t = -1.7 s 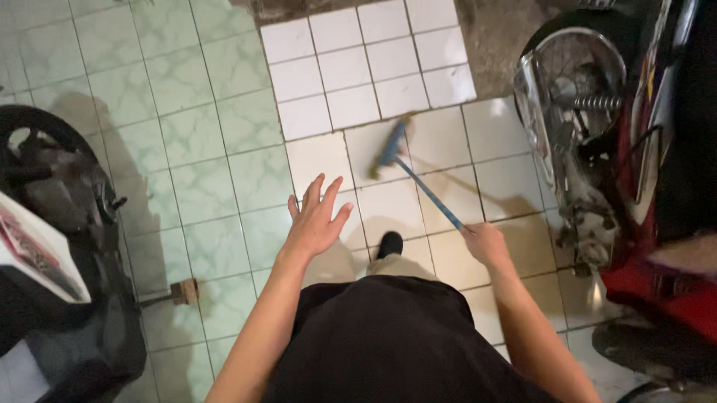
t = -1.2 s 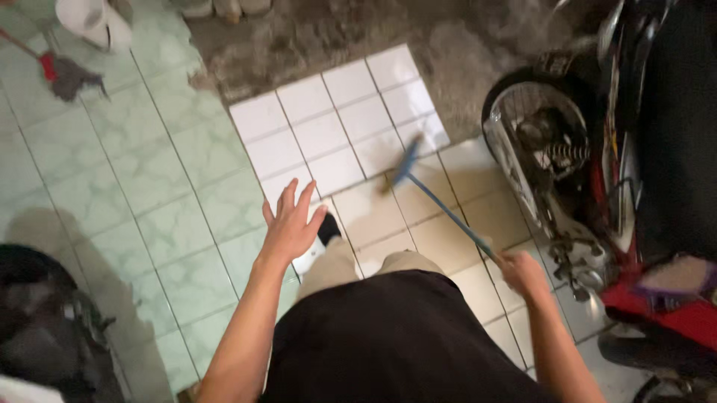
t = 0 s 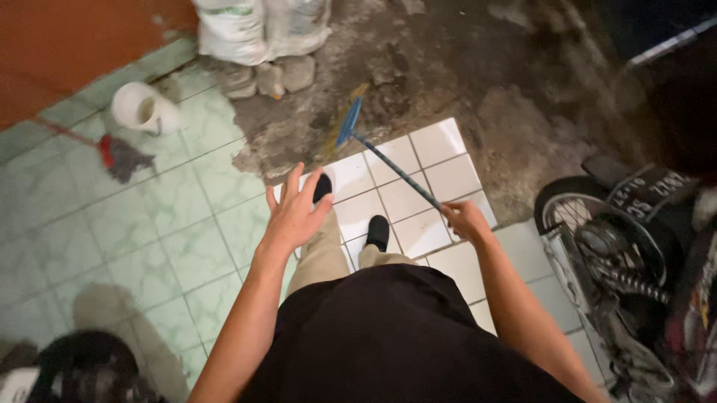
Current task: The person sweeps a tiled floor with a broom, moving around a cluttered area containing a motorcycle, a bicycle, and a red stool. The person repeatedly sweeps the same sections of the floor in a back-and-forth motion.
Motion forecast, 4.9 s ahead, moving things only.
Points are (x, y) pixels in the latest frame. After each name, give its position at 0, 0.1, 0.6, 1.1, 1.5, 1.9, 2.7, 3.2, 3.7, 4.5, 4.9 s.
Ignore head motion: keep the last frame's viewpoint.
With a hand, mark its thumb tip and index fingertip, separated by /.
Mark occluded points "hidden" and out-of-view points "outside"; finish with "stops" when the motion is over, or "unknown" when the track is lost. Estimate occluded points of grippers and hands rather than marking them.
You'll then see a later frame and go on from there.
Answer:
broom with blue handle and yellow bristles: (388, 162) (403, 164) (493, 242) (458, 105) (512, 182) (499, 297) (512, 96) (414, 289) (415, 319) outside outside
left hand: (330, 198)/(318, 170) (336, 182)/(328, 152) (351, 92)/(357, 66) (446, 50)/(458, 21) (520, 77)/(539, 59) (553, 100)/(575, 92) (557, 61)/(583, 64) (551, 113)/(578, 122) (534, 245)/(564, 260) outside outside
right hand: (443, 209)/(441, 207) (460, 223)/(457, 223) (489, 275)/(491, 289) (466, 158)/(465, 162) (504, 253)/(502, 258) (465, 334)/(460, 343) (471, 144)/(466, 153) (362, 291)/(349, 298) (378, 313)/(361, 316) (428, 380)/(423, 386) outside

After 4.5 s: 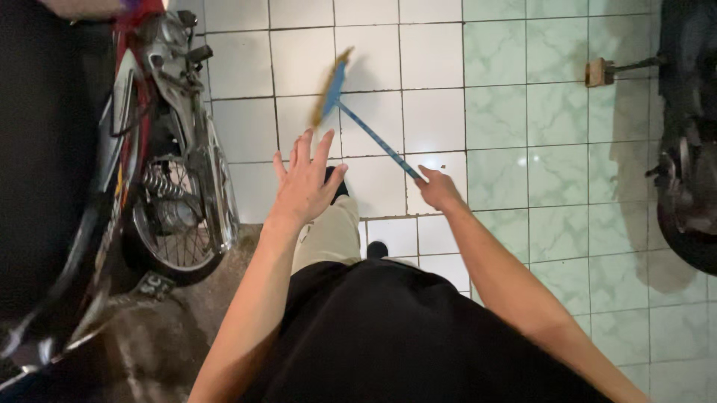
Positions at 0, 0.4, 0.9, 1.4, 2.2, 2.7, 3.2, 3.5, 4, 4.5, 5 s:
broom with blue handle and yellow bristles: (371, 133) (495, 151) (512, 28) (506, 2) outside outside outside outside outside outside outside
left hand: (343, 169)/(328, 132) (353, 109)/(344, 72) outside outside outside outside outside outside outside outside outside
right hand: (418, 181)/(422, 170) (539, 202)/(539, 198) (543, 85)/(543, 78) (547, 51)/(542, 53) outside outside outside outside outside outside outside

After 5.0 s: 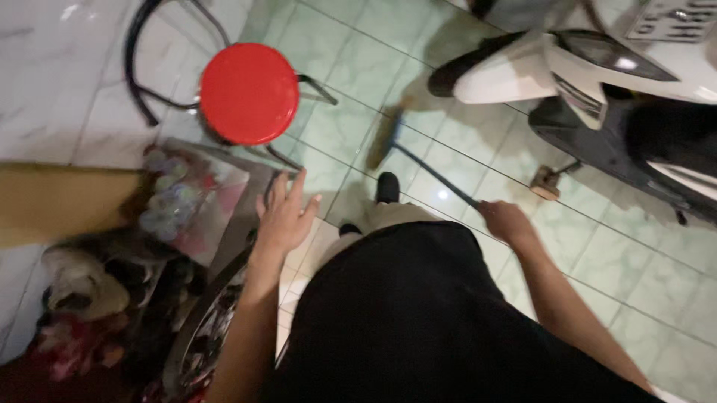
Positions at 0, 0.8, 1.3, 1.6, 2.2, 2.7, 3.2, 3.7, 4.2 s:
broom with blue handle and yellow bristles: (429, 170) (487, 214) (423, 240) (420, 245) (505, 399) (551, 340) (586, 357) (645, 375) (687, 349)
left hand: (318, 199)/(300, 169) (367, 154)/(366, 123) (347, 182)/(359, 154) (380, 220)/(395, 190) (475, 331)/(489, 296) (567, 349)/(582, 320) (636, 330)/(654, 305) (706, 359)/outside outside
right hand: (486, 211)/(478, 206) (518, 275)/(512, 272) (430, 293)/(433, 287) (427, 302)/(429, 295) outside outside/(536, 398) outside outside outside

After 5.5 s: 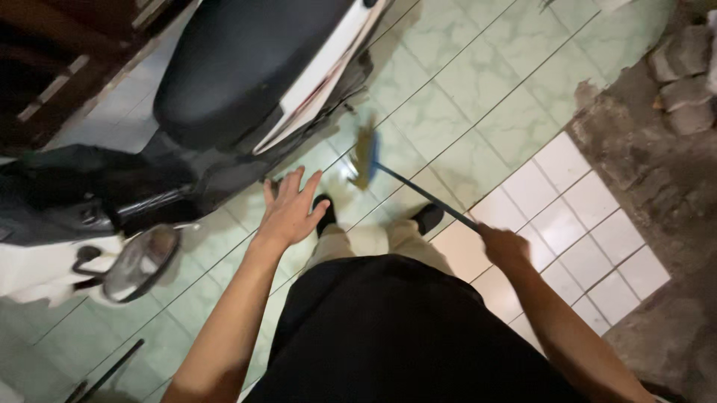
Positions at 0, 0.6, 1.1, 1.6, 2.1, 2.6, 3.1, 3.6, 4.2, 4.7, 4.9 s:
broom with blue handle and yellow bristles: (418, 189) (542, 144) (562, 90) (711, 59) outside outside outside outside outside outside (541, 54)
left hand: (325, 204)/(316, 172) (467, 145)/(462, 110) (550, 24)/outside outside outside outside outside outside outside outside outside/(694, 35)
right hand: (489, 239)/(478, 226) (591, 209)/(585, 197) (627, 147)/(613, 137) outside outside/(640, 5) outside outside outside outside outside (542, 2)/(534, 6)

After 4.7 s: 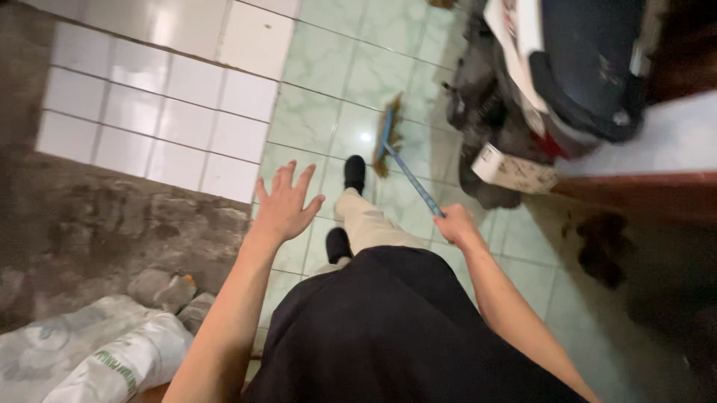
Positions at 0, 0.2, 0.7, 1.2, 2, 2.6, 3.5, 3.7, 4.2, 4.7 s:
broom with blue handle and yellow bristles: (408, 175) (360, 121) (383, 59) (338, 20) outside outside outside outside outside outside
left hand: (320, 200)/(309, 166) (302, 154)/(287, 121) (257, 83)/(231, 54) outside outside outside outside outside outside outside
right hand: (434, 217)/(438, 219) (390, 154)/(391, 155) (443, 97)/(448, 88) (378, 40)/(385, 37) outside outside outside outside outside outside

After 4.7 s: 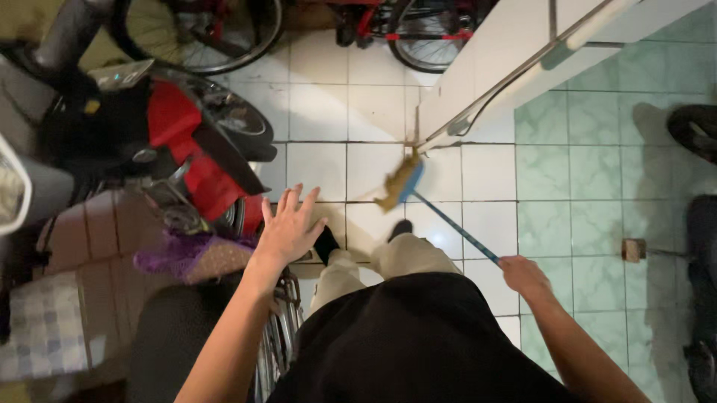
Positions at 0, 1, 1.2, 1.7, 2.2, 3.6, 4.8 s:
broom with blue handle and yellow bristles: (448, 221) (396, 124) (411, 159) (424, 280) (432, 248) (576, 372) outside
left hand: (323, 221)/(314, 187) (374, 119)/(374, 86) (377, 119)/(389, 92) (399, 136)/(423, 121) (435, 220)/(468, 205) outside outside
right hand: (503, 259)/(500, 264) (419, 167)/(418, 163) (426, 208)/(424, 206) (410, 340)/(411, 342) (418, 312)/(423, 305) outside outside

